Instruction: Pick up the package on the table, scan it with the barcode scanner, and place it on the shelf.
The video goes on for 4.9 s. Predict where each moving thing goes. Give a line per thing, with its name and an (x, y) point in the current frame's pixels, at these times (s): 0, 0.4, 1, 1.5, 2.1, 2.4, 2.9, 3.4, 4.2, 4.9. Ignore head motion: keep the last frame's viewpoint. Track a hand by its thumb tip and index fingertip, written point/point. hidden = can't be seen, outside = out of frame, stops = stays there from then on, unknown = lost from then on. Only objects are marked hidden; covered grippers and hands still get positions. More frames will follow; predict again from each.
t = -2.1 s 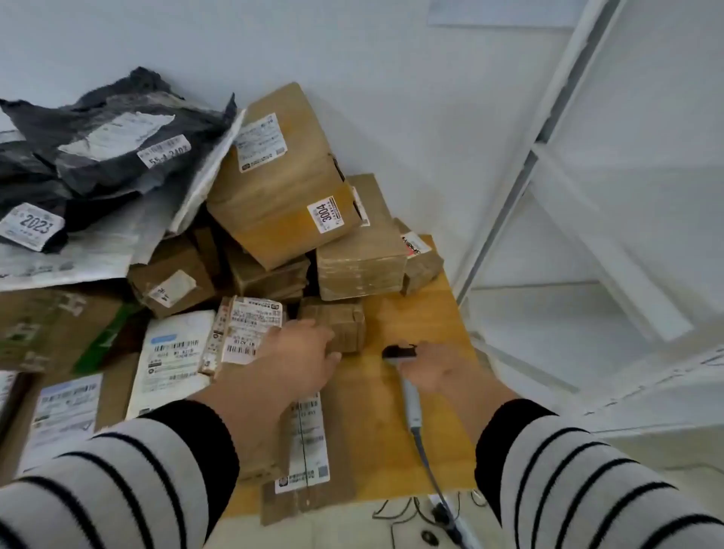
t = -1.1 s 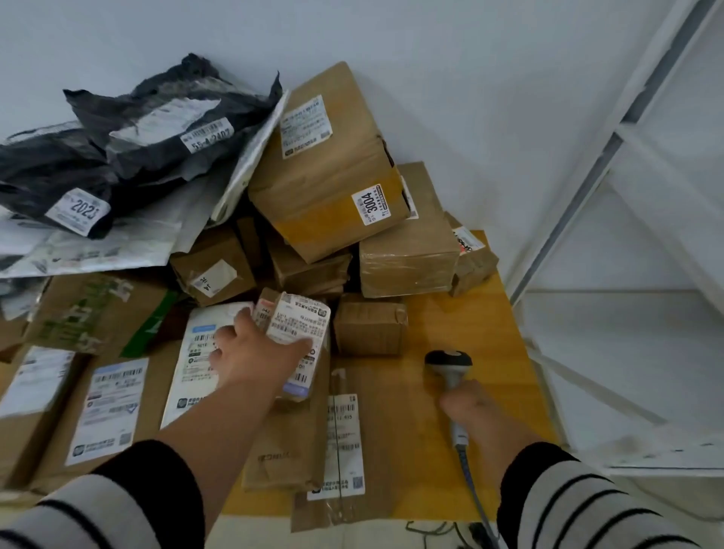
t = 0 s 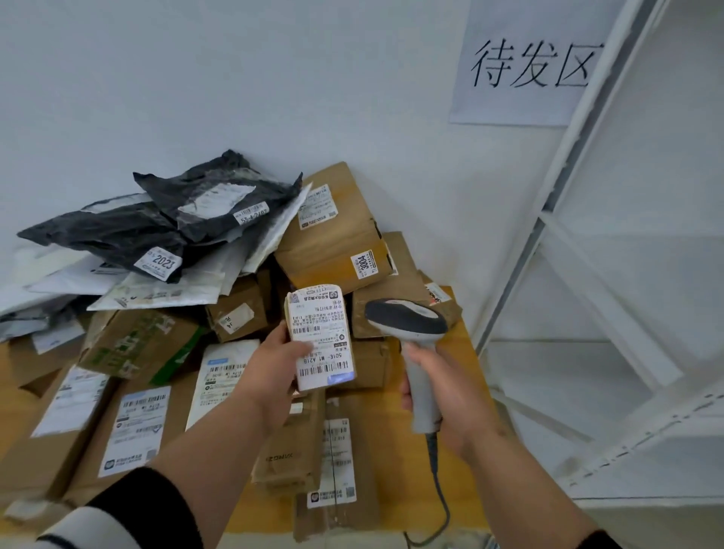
gray handheld barcode scanner: (415, 351) (392, 358) (365, 368) (369, 373) (441, 377) (496, 399) (686, 496) outside outside outside
small cardboard box with blue-marked label: (319, 337) (323, 331) (317, 323) (315, 325) (375, 348) (434, 367) (542, 426) outside outside (660, 380)
left hand: (310, 347)/(309, 321) (314, 338)/(306, 315) (312, 349)/(302, 319) (308, 350)/(301, 322) (364, 343)/(368, 348) (429, 364)/(431, 361) (550, 404)/(554, 420) outside outside outside
right hand: (399, 346)/(396, 352) (381, 361)/(370, 365) (352, 363)/(341, 367) (358, 365)/(345, 371) (416, 388)/(427, 381) (464, 396)/(476, 382) (644, 494)/(649, 486) outside outside outside

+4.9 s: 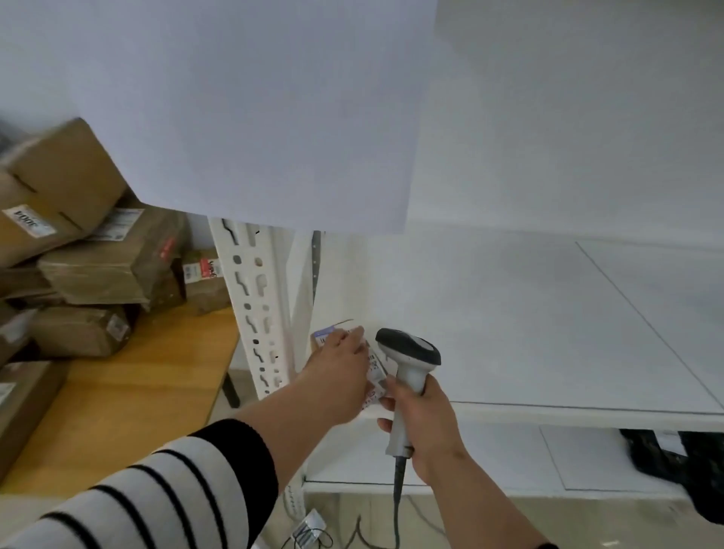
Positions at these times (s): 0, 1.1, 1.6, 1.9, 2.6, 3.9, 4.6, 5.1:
gray handheld barcode scanner: (408, 377) (195, 477) outside outside outside outside outside outside
left hand: (373, 381)/(368, 335) (96, 464)/(123, 437) outside outside outside outside outside outside
right hand: (382, 378)/(386, 373) (160, 495)/(173, 491) outside outside outside outside outside outside

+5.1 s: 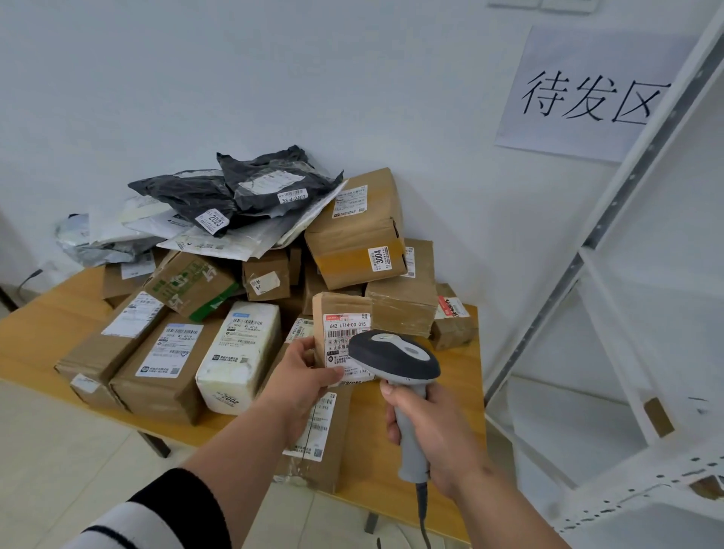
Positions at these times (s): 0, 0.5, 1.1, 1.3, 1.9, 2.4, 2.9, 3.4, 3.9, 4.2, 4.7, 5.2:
gray handheld barcode scanner: (404, 387) (491, 423) outside outside outside outside outside outside outside outside (697, 299) (717, 299)
small cardboard box with blue-marked label: (667, 436) (667, 436) (667, 436) (667, 436) (667, 436) (683, 412) (694, 373) (685, 354) (692, 346) (656, 310) (618, 281) (643, 285)
small cardboard box with red-marked label: (343, 336) (406, 372) (628, 516) outside outside outside outside outside outside (697, 326) (647, 294) (674, 294)
left hand: (346, 375)/(331, 342) (404, 406)/(390, 373) (627, 543)/(618, 517) outside outside outside outside outside outside (697, 349)/(684, 317) (642, 313)/(636, 284) (662, 320)/(655, 284)
right hand: (379, 386)/(383, 399) (461, 431)/(467, 424) outside/(667, 540) outside outside outside outside outside outside outside/(712, 330) (680, 295)/(680, 300) (699, 294)/(697, 297)

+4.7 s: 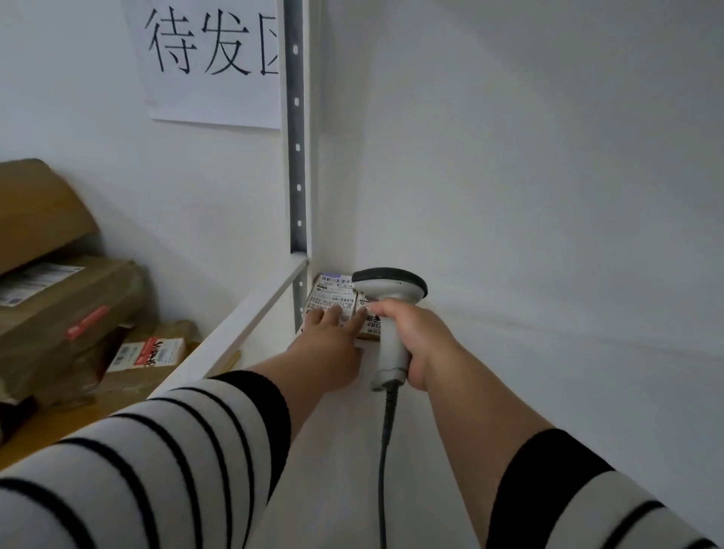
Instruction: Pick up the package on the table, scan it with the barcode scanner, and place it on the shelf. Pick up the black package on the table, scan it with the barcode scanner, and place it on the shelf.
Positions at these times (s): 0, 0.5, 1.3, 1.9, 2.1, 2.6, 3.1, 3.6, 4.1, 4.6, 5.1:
gray handheld barcode scanner: (391, 315) (415, 312) hidden hidden hidden outside outside outside outside outside outside
small cardboard box with red-marked label: (369, 314) (377, 309) (389, 307) stops
right hand: (366, 309)/(369, 318) (387, 306)/(391, 311) unknown

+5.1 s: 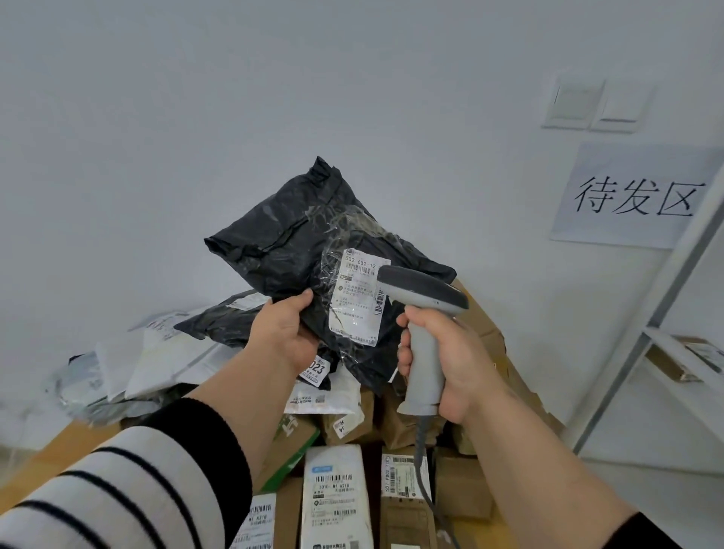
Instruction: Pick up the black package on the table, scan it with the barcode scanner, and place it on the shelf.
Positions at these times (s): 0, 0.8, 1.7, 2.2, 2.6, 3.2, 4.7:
gray handheld barcode scanner: (423, 323) (503, 363) (542, 382) (581, 403) (678, 480) outside outside
black plastic mailer bag with taped label: (337, 277) (368, 278) (386, 287) (408, 318) (473, 418) outside outside
left hand: (316, 295)/(313, 286) (358, 274)/(355, 264) (382, 286)/(376, 275) (410, 308)/(404, 299) (468, 397)/(469, 381) outside outside
right hand: (398, 314)/(395, 322) (477, 371)/(477, 357) (514, 387)/(535, 393) (560, 412)/(565, 411) (652, 487)/(633, 466) outside outside

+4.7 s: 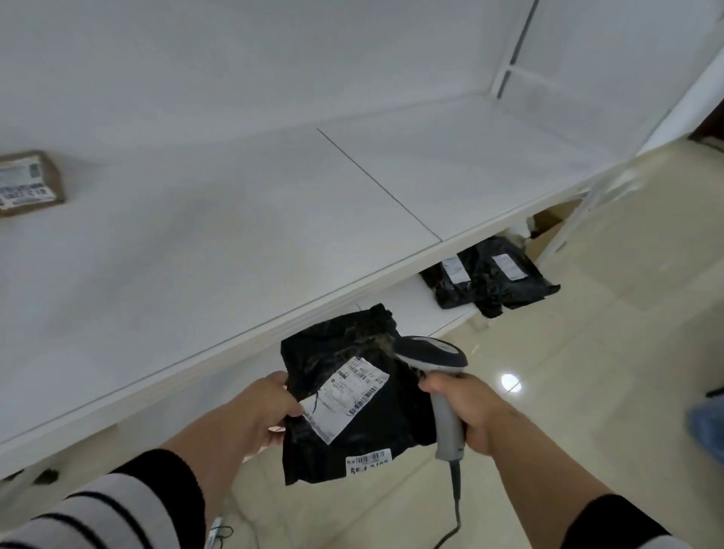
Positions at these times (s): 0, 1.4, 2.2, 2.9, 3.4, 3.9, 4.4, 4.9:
gray handheld barcode scanner: (439, 383) (473, 291) (469, 283) (236, 431) outside hidden hidden hidden
black plastic mailer bag with taped label: (351, 394) (429, 296) (429, 302) (429, 302) hidden hidden hidden hidden
left hand: (295, 417)/(307, 389) (437, 313)/(422, 298) (433, 314)/(414, 302) (136, 488)/(125, 476) outside unknown
right hand: (418, 387)/(417, 385) (464, 293)/(468, 293) (464, 289)/(464, 290) (225, 455)/(227, 455) outside unknown

